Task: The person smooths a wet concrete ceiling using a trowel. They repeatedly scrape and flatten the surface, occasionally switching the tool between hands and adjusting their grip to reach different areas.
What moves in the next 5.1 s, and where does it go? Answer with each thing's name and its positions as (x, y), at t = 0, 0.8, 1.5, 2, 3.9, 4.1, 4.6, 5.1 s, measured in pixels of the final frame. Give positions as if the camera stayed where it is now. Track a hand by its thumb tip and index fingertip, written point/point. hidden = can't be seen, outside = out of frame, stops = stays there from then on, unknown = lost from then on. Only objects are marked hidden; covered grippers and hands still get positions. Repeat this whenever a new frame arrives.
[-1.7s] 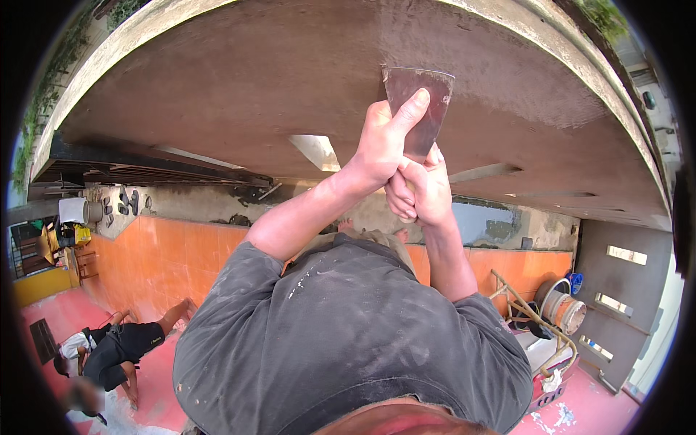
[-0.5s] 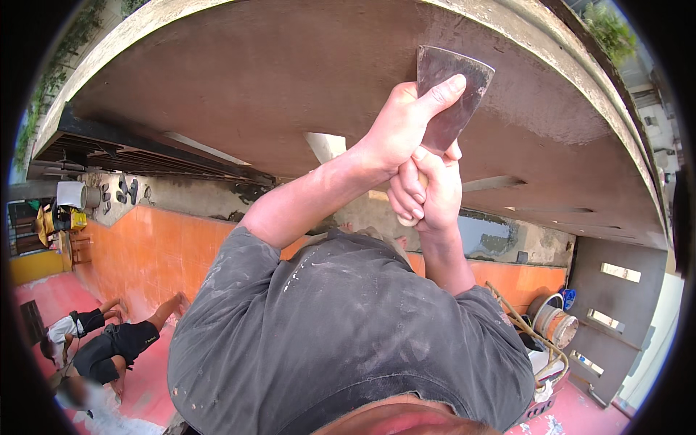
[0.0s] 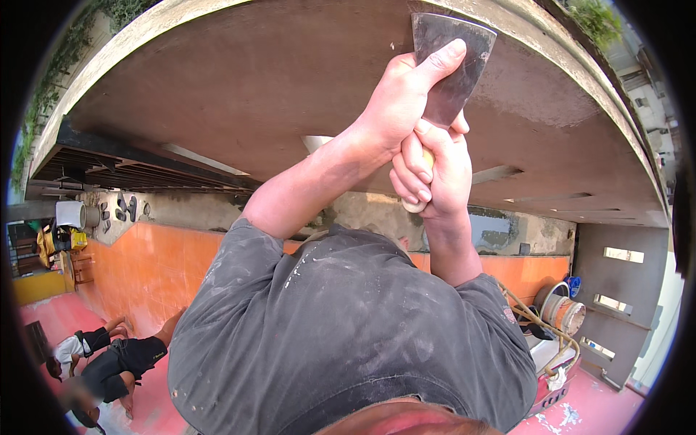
metal scraper trowel with pale handle: (444, 100) (430, 145) (395, 131) (397, 130) (386, 111) (391, 125) (381, 92) (388, 110)
left hand: (452, 46)/(460, 96) (405, 117)/(419, 129) (402, 98)/(416, 112) (397, 99)/(415, 115) (389, 75)/(405, 87) (397, 84)/(410, 97) (387, 59)/(402, 70) (398, 68)/(411, 81)
right hand: (421, 120)/(420, 140) (432, 159)/(410, 177) (405, 134)/(395, 139) (391, 145)/(398, 171) (381, 134)/(389, 141) (385, 139)/(393, 151) (378, 119)/(385, 128) (379, 124)/(393, 151)

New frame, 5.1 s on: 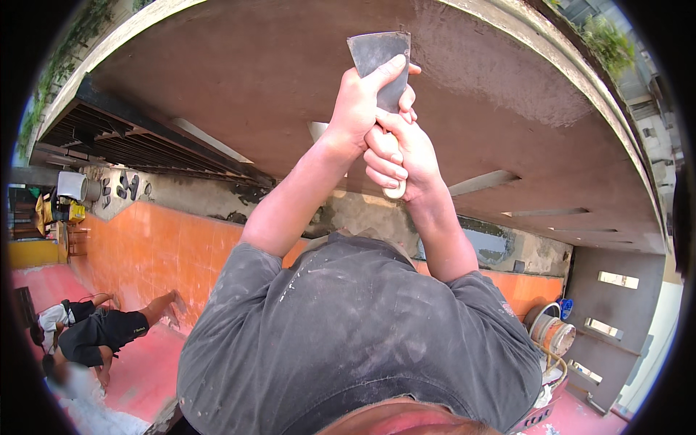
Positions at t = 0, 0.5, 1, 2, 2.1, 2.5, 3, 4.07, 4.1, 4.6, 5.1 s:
metal scraper trowel with pale handle: (388, 96) (385, 89) (372, 74) (438, 184) (440, 183) (434, 161) (427, 137) (423, 126) (423, 127) (419, 130) (425, 132)
left hand: (400, 58)/(412, 73) (397, 47)/(410, 61) (378, 34)/(397, 48) (398, 137)/(394, 140) (389, 145)/(385, 149) (398, 157)/(422, 148) (416, 127)/(429, 114) (409, 106)/(416, 107) (409, 106)/(416, 107) (412, 106)/(411, 105) (412, 103)/(411, 104)
right hand: (379, 109)/(390, 134) (379, 100)/(387, 113) (366, 92)/(375, 113) (441, 200)/(434, 207) (445, 197)/(437, 205) (442, 171)/(430, 181) (431, 150)/(415, 149) (431, 152)/(410, 123) (431, 153)/(410, 124) (421, 154)/(401, 121) (423, 154)/(403, 123)

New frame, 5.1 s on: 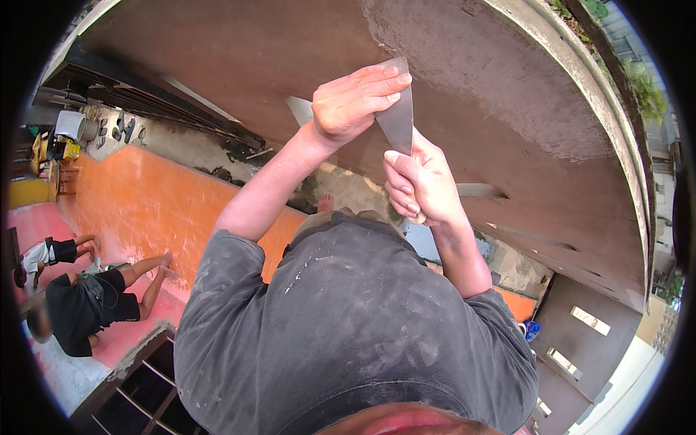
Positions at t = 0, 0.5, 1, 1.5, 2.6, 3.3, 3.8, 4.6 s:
metal scraper trowel with pale handle: (398, 128) (387, 118) (376, 99) (377, 103) (361, 82) (362, 90) (353, 70) (356, 61)
left hand: (391, 92)/(387, 93) (382, 81)/(379, 85) (375, 62)/(370, 63) (374, 65)/(371, 66) (350, 33)/(355, 34) (354, 40)/(354, 44) (344, 17)/(348, 20) (345, 11)/(353, 13)
right hand: (388, 153)/(376, 112) (377, 146)/(364, 102) (370, 133)/(354, 91) (370, 135)/(355, 95) (347, 111)/(334, 72) (348, 119)/(332, 78) (339, 104)/(321, 62) (342, 98)/(325, 56)

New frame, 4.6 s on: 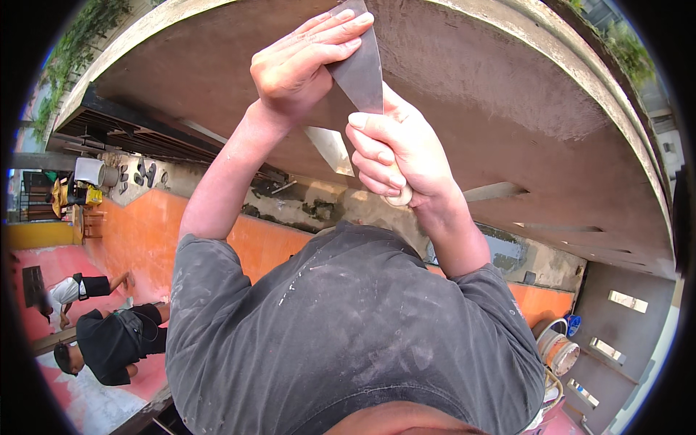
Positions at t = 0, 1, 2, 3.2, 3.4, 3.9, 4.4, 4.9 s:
metal scraper trowel with pale handle: (364, 87) (349, 73) (463, 162) (389, 117) (390, 128) (408, 127) (409, 134) (391, 125)
left hand: (345, 43)/(353, 43) (335, 31)/(337, 33) (440, 177)/(448, 163) (374, 78)/(397, 102) (376, 80)/(396, 108) (364, 133)/(370, 124) (393, 118)/(406, 106) (383, 98)/(388, 90)
right hand: (359, 121)/(337, 86) (340, 111)/(319, 78) (467, 182)/(447, 166) (392, 142)/(399, 157) (385, 148)/(391, 160) (408, 151)/(389, 130) (401, 160)/(388, 138) (378, 155)/(367, 135)

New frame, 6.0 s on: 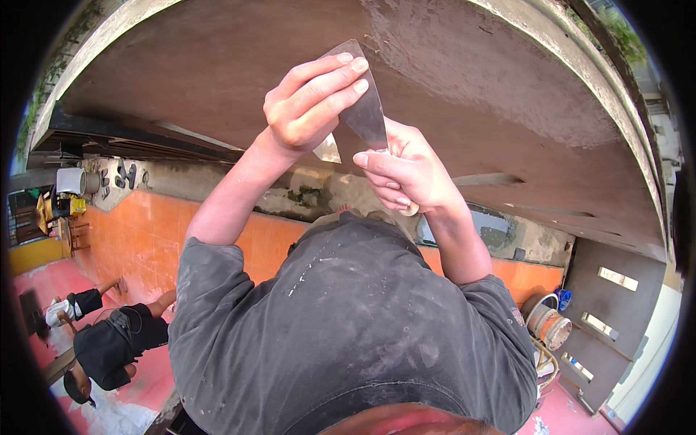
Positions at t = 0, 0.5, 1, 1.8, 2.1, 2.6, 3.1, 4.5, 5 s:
left hand: (353, 93)/(366, 83) (348, 90)/(362, 80) (345, 86)/(357, 81) (333, 74)/(348, 70) (341, 72)/(352, 69) (354, 83)/(366, 81) (356, 79)/(366, 78) (341, 81)/(354, 80) (351, 76)/(357, 77)
right hand: (366, 160)/(344, 132) (362, 157)/(339, 123) (358, 159)/(339, 133) (352, 151)/(331, 122) (352, 151)/(333, 122) (368, 161)/(346, 130) (364, 157)/(344, 125) (351, 164)/(333, 133) (359, 158)/(341, 127)

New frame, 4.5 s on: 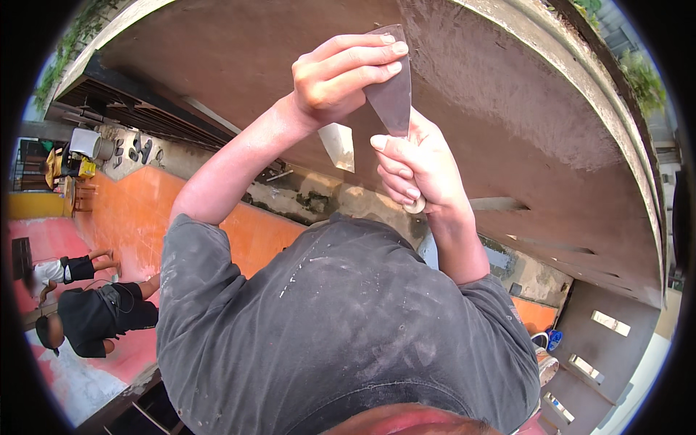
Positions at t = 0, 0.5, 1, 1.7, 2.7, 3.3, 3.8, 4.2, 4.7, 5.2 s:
metal scraper trowel with pale handle: (394, 109) (405, 114) (401, 111) (388, 101) (394, 103) (400, 89) (406, 100) (407, 90) (417, 110) (418, 105)
left hand: (382, 73)/(395, 72) (391, 71)/(397, 71) (389, 65)/(396, 65) (378, 61)/(385, 61) (384, 59)/(397, 58) (381, 46)/(398, 46) (390, 55)/(405, 54) (393, 52)/(407, 52) (404, 67)/(415, 67) (408, 56)/(417, 58)
right hand: (381, 144)/(367, 117) (389, 141)/(375, 114) (386, 137)/(373, 115) (375, 133)/(361, 104) (374, 128)/(367, 100) (381, 119)/(374, 90) (390, 123)/(382, 95) (395, 126)/(385, 97) (404, 136)/(392, 108) (405, 130)/(391, 102)

